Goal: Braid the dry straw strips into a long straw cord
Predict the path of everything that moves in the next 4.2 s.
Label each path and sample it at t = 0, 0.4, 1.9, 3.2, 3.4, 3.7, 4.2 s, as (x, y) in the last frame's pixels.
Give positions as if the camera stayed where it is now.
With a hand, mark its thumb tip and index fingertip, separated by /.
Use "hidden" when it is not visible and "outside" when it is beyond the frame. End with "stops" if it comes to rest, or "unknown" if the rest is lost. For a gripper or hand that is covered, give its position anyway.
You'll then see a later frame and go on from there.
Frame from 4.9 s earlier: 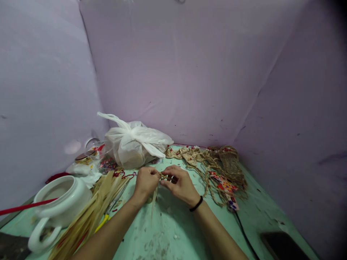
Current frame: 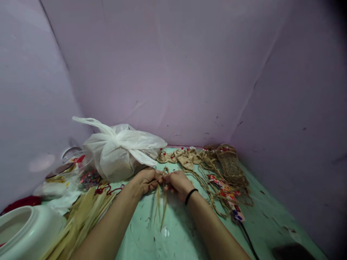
left hand: (162, 181)/(165, 178) (162, 182)/(167, 182) (162, 181)/(161, 184) unknown
right hand: (164, 177)/(163, 181) (164, 178)/(164, 179) (168, 182)/(168, 181) (172, 183)/(170, 185) (172, 182)/(171, 184) (172, 185)/(172, 189) (171, 176)/(170, 174)

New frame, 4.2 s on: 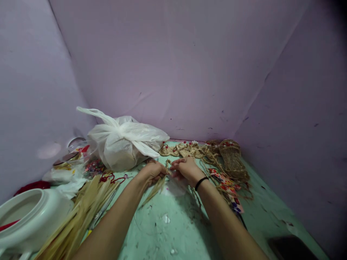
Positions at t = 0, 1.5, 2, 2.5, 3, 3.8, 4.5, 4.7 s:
dry straw strip: hidden hidden hidden hidden hidden hidden (95, 206) (103, 200)
left hand: (168, 172)/(163, 173) (169, 174)/(169, 177) unknown
right hand: (173, 168)/(172, 166) (170, 177)/(170, 174) (173, 175)/(172, 176) (173, 172)/(171, 175) (167, 175)/(168, 177) stops

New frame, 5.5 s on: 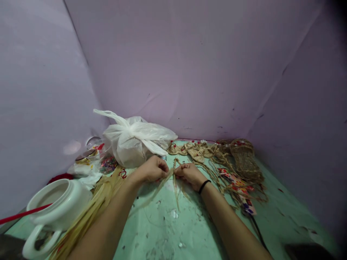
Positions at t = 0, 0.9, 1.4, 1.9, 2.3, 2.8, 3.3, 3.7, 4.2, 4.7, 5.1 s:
dry straw strip: (152, 196) (149, 198) (158, 206) (157, 208) (183, 212) (188, 209) (200, 210) (201, 209) (201, 202) (200, 201) (197, 198)
left hand: (164, 176)/(166, 177) (166, 172)/(168, 174) (172, 170)/(171, 174) (175, 173)/(170, 174) (174, 174)/(175, 177) (176, 173)/(175, 168) (175, 174)/(174, 174) (176, 173)/(173, 174) (176, 174)/(175, 176) (176, 173)/(173, 174) (174, 173)/(170, 172)

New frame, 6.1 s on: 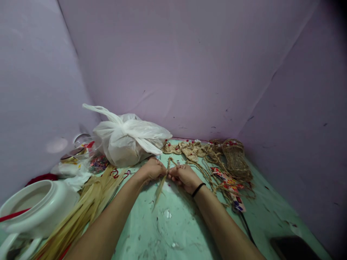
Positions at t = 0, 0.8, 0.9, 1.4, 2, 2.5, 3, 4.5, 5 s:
dry straw strip: (187, 197) (188, 203) (188, 202) (171, 206) (150, 210) (155, 213) (159, 213) (159, 219) (158, 221)
dry straw strip: hidden hidden hidden hidden hidden hidden hidden (110, 194) (172, 218)
left hand: (166, 174)/(165, 175) (168, 170)/(170, 175) (170, 174)/(172, 176) (166, 175)/(165, 176) (167, 172)/(162, 172) (166, 176)/(166, 178) (149, 178)/(150, 181) (134, 173)/(131, 175) (166, 173)/(167, 174)
right hand: (170, 174)/(170, 176) (172, 175)/(172, 175) (172, 175)/(171, 175) (176, 177)/(175, 180) (175, 172)/(174, 171) (169, 175)/(172, 177) stops

